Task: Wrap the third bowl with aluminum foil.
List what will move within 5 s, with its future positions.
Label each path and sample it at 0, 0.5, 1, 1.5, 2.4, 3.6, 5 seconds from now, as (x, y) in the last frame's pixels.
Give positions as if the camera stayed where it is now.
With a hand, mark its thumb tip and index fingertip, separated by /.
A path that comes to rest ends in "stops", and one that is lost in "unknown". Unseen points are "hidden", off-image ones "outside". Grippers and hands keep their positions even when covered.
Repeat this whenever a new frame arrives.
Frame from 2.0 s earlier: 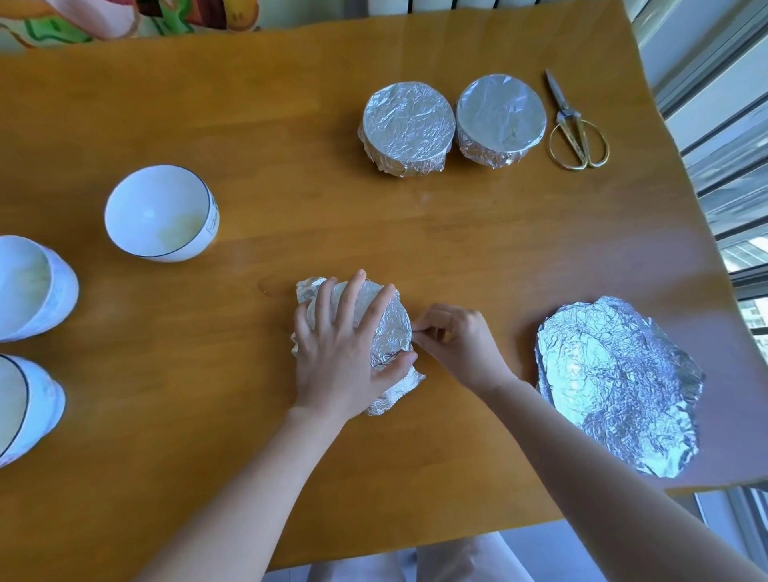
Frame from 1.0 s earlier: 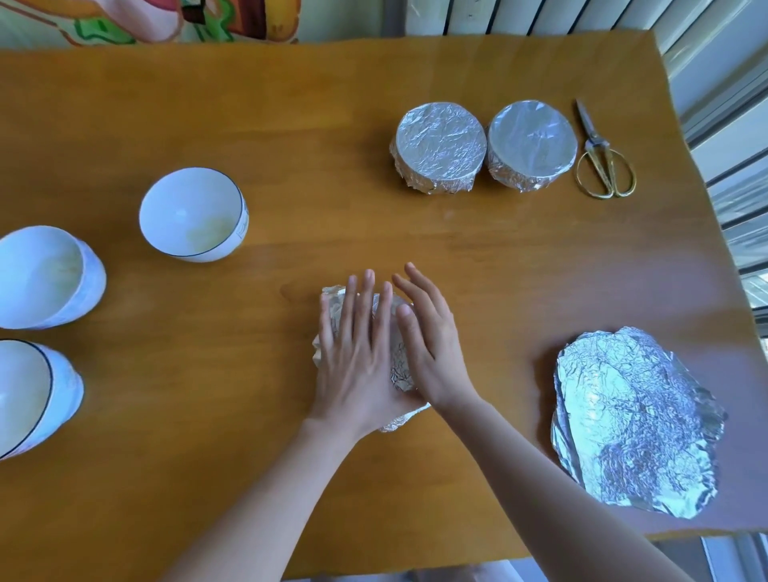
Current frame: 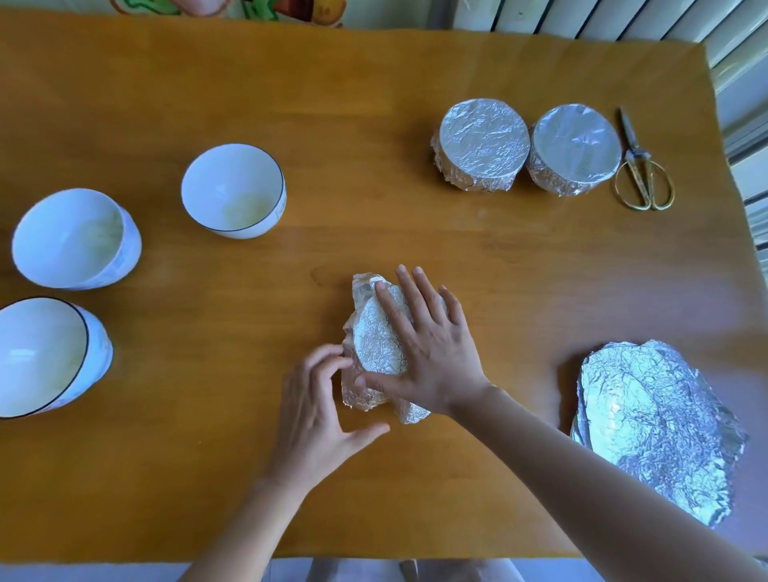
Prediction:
foil-covered bowl: (400, 344) (400, 344) (400, 344) (400, 344) (400, 344) (410, 347) (383, 340)
left hand: (387, 413)/(349, 358) (361, 372)/(356, 373) (361, 368)/(352, 353) (355, 296)/(386, 275) (354, 314)/(367, 300) (409, 405)/(449, 291) (436, 376)/(435, 307)
right hand: (354, 374)/(385, 283) (354, 374)/(385, 283) (352, 374)/(386, 285) (351, 371)/(399, 279) (352, 370)/(398, 281) (438, 410)/(471, 374) (438, 368)/(435, 351)

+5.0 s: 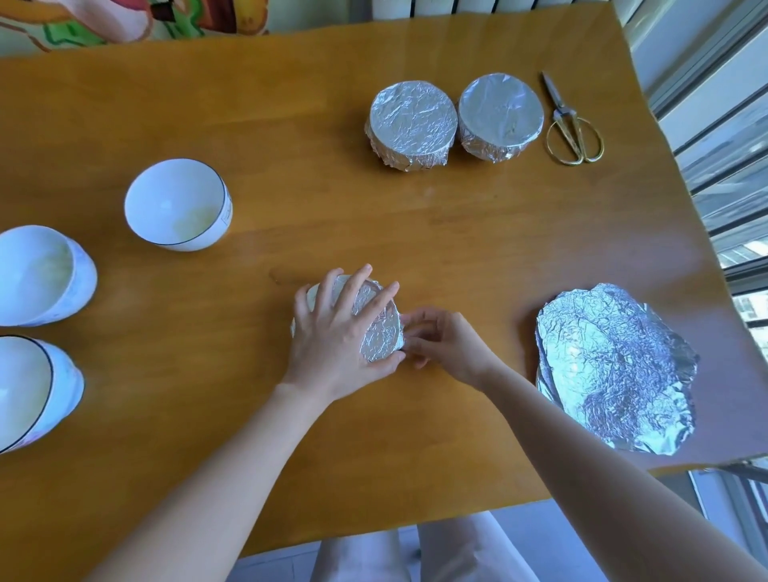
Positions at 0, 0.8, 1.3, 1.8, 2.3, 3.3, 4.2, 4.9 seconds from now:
foil-covered bowl: (350, 326) (351, 326) (344, 328) (348, 297) (336, 251) (338, 245) (346, 198) (345, 167)
left hand: (399, 349)/(390, 284) (402, 352)/(390, 282) (286, 328)/(290, 306) (287, 280)/(315, 266) (255, 223)/(294, 213) (242, 189)/(284, 196) (157, 201)/(172, 177) (282, 201)/(278, 155)
right hand: (403, 343)/(399, 327) (406, 339)/(384, 320) (375, 301)/(370, 277) (402, 263)/(382, 246) (393, 199)/(363, 193) (361, 144)/(315, 194) (404, 138)/(360, 159) (413, 123)/(372, 131)

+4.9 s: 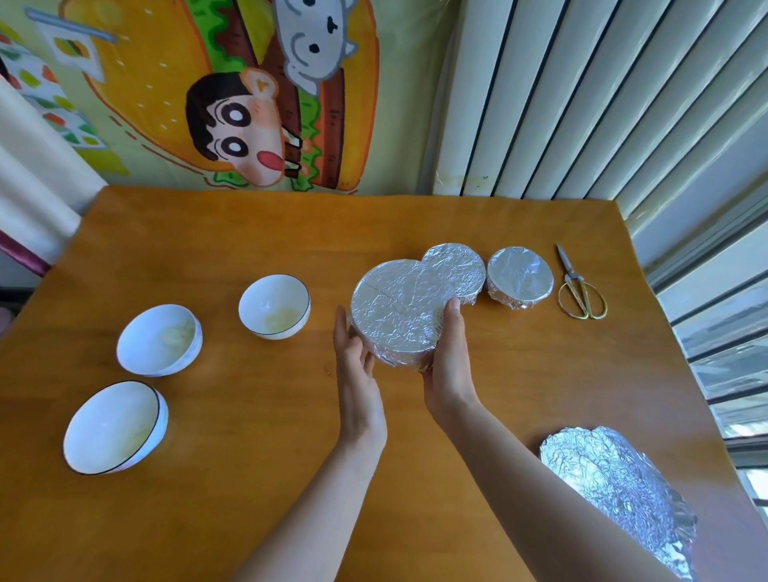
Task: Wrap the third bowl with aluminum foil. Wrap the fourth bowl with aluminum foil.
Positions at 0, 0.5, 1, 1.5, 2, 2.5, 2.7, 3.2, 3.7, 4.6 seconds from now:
foil-covered bowl: (401, 312) (394, 313) (383, 296) (381, 290) (382, 285) stops
white bowl with dark rim: (275, 307) (275, 307) (275, 307) (275, 307) (275, 307) (275, 307) (275, 307) (275, 302) (304, 342) (425, 415)
left hand: (360, 330)/(360, 299) (346, 308)/(376, 305) (345, 284)/(365, 292) (343, 285)/(363, 290) (350, 282)/(368, 288) (338, 292)/(348, 297) (336, 329)/(346, 329) (256, 319)/(264, 318) (275, 359)/(281, 350) (446, 463)/(434, 440)
right hand: (448, 296)/(421, 289) (433, 294)/(413, 291) (427, 276)/(393, 285) (414, 272)/(403, 290) (417, 273)/(407, 282) (419, 292)/(404, 288) (411, 329)/(401, 332) (348, 356)/(340, 360) (347, 353)/(346, 345) (579, 455)/(572, 448)

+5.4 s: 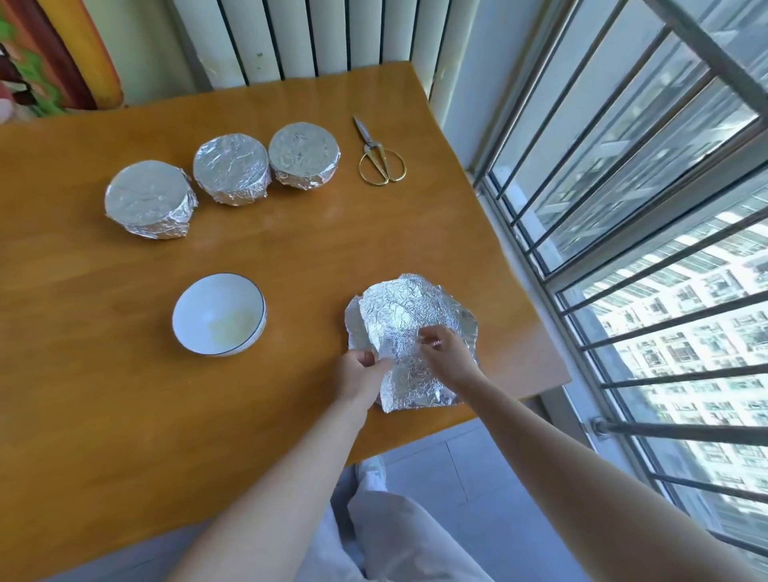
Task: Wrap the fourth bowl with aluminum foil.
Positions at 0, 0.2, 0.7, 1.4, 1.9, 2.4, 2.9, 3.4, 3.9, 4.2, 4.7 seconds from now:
aluminum foil sheet: (410, 342) (410, 339) (302, 306) (243, 318) (240, 323) (231, 317) (237, 323) (232, 318) (214, 309) (221, 315) (225, 315)
left hand: (391, 360)/(383, 365) (385, 354)/(376, 362) (259, 328)/(251, 337) (180, 324)/(177, 347) (243, 345)/(212, 268) (250, 350)/(205, 277) (252, 354)/(206, 270) (246, 354)/(201, 276) (210, 325)/(188, 262) (126, 265)/(160, 288) (121, 299)/(179, 317)
right hand: (422, 345)/(419, 332) (430, 334)/(427, 322) (331, 289)/(343, 299) (267, 297)/(273, 310) (263, 298)/(274, 311) (237, 362)/(197, 269) (256, 359)/(223, 265) (253, 352)/(227, 264) (228, 347)/(231, 240) (275, 292)/(313, 285) (295, 291)/(293, 299)

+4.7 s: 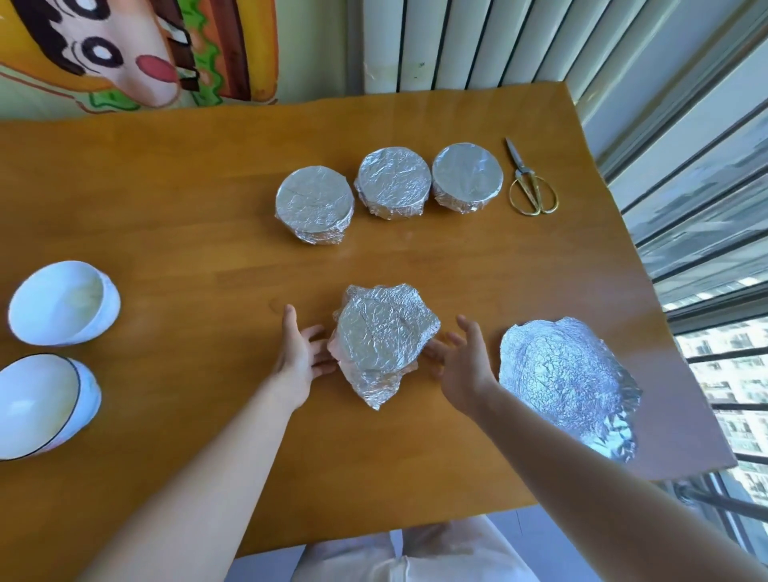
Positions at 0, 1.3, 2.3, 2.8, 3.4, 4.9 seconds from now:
white bowl with dark rim: (379, 340) (367, 350) (359, 348) (364, 350) (370, 343) (368, 341)
aluminum foil sheet: (382, 335) (368, 347) (361, 344) (365, 346) (372, 340) (369, 339)
left hand: (292, 306)/(327, 325) (378, 400)/(353, 298) (314, 303)/(330, 318) (313, 329)/(332, 341) (382, 392)/(356, 293) (406, 360)/(382, 299)
right hand: (454, 322)/(440, 326) (389, 396)/(364, 294) (388, 354)/(438, 302) (398, 281)/(418, 287) (384, 389)/(390, 285) (408, 336)/(407, 329)

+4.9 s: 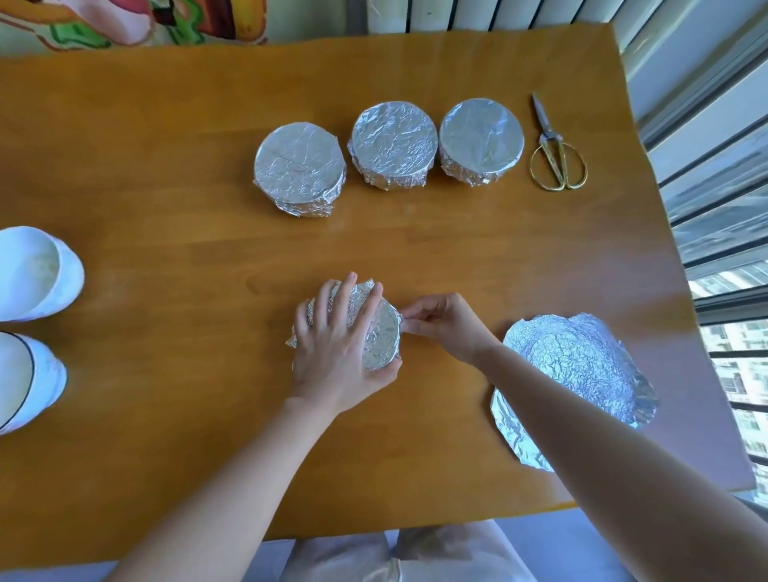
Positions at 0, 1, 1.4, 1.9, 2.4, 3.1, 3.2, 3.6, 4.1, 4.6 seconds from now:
white bowl with dark rim: (353, 332) (352, 332) (352, 331) (352, 333) (353, 331) (351, 332) (350, 331) (347, 335) (341, 343) (345, 337)
aluminum foil sheet: (354, 330) (353, 330) (353, 328) (352, 330) (354, 329) (352, 330) (351, 328) (348, 332) (338, 339) (342, 335)
left hand: (394, 356)/(371, 285) (393, 356)/(371, 288) (393, 358)/(372, 289) (394, 358)/(372, 288) (393, 358)/(371, 288) (398, 356)/(369, 286) (408, 353)/(365, 282) (410, 357)/(342, 267) (304, 391)/(285, 358) (325, 391)/(309, 374)
right hand: (399, 328)/(398, 320) (405, 325)/(392, 313) (399, 329)/(392, 316) (404, 314)/(384, 320) (399, 304)/(373, 260) (415, 295)/(407, 277) (409, 307)/(404, 289) (387, 323)/(406, 268) (345, 406)/(324, 286) (344, 401)/(332, 289)

